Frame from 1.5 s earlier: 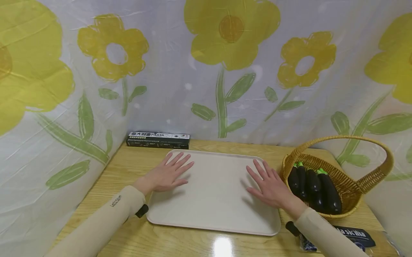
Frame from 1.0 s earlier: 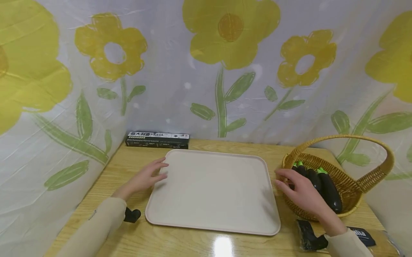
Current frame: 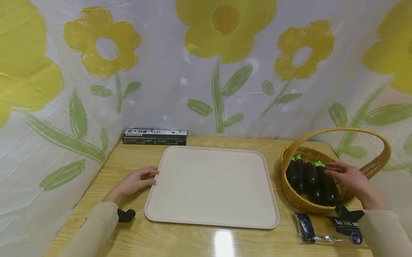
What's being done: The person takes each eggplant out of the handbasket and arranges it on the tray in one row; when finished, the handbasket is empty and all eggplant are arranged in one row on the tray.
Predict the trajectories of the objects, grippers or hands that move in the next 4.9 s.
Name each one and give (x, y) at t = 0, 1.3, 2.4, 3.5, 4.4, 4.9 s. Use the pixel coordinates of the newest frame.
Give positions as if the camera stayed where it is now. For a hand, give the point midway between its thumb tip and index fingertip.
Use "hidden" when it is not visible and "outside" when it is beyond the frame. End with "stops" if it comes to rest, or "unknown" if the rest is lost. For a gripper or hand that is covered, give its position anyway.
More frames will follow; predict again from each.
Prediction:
dark purple eggplant with green stem: (329, 186) (337, 183) (282, 175) (193, 175) (179, 177) (178, 176)
right hand: (318, 167) (324, 172) (272, 166) (184, 169) (173, 169) (171, 173)

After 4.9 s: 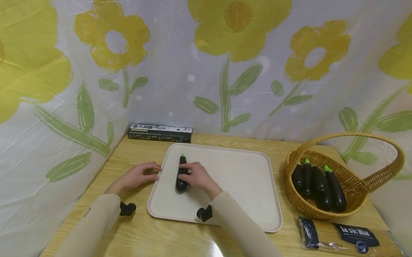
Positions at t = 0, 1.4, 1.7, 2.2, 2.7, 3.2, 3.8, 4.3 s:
right hand: (175, 170) (175, 170) (175, 170) (181, 169) (226, 177) (295, 171) (323, 167) (318, 171)

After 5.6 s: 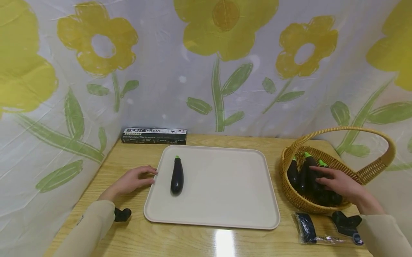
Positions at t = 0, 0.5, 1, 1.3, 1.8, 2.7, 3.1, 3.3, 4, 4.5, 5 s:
dark purple eggplant with green stem: (314, 172) (319, 172) (321, 175) (318, 182) (302, 184) (274, 188) (237, 183) (214, 177) (193, 175) (189, 176) (188, 175)
right hand: (305, 172) (306, 172) (310, 171) (306, 179) (295, 181) (262, 184) (228, 179) (206, 174) (186, 173) (183, 172) (182, 174)

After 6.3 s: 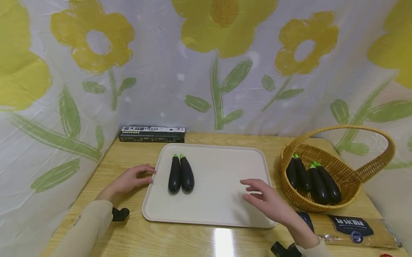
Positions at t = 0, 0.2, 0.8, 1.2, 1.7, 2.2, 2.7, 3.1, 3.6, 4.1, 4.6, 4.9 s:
dark purple eggplant with green stem: (330, 183) (330, 183) (330, 183) (330, 183) (330, 183) (330, 183) (327, 176) (324, 173) (321, 176) (318, 196) (307, 218) (291, 214)
right hand: (236, 187) (255, 188) (313, 161) unknown

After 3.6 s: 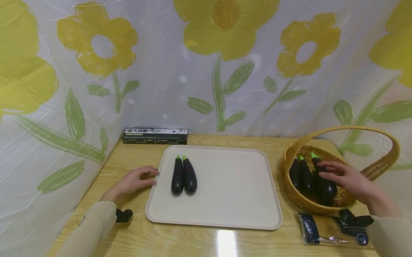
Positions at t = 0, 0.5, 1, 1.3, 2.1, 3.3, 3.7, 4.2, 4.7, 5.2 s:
dark purple eggplant with green stem: (324, 176) (321, 197) (311, 219) (295, 215) (237, 187) (203, 173) stops
right hand: (311, 168) (307, 186) (295, 203) (281, 202) (227, 182) (195, 169) (193, 170) (194, 172) (212, 174) (265, 183)

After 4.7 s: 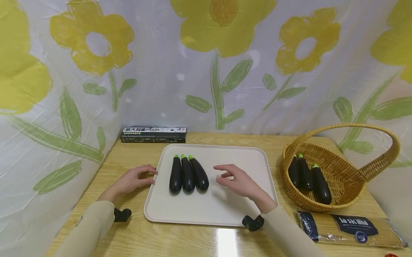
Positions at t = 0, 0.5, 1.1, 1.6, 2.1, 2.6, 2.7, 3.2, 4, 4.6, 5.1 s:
dark purple eggplant with green stem: (321, 185) (321, 185) (321, 185) (321, 185) (321, 184) (322, 180) (322, 180) (323, 179) (325, 189) (306, 205) (274, 194)
right hand: (210, 173) (264, 181) (317, 160) (317, 161) (305, 172) (310, 168) (310, 171) (310, 172) (313, 178) (296, 196) (265, 186)

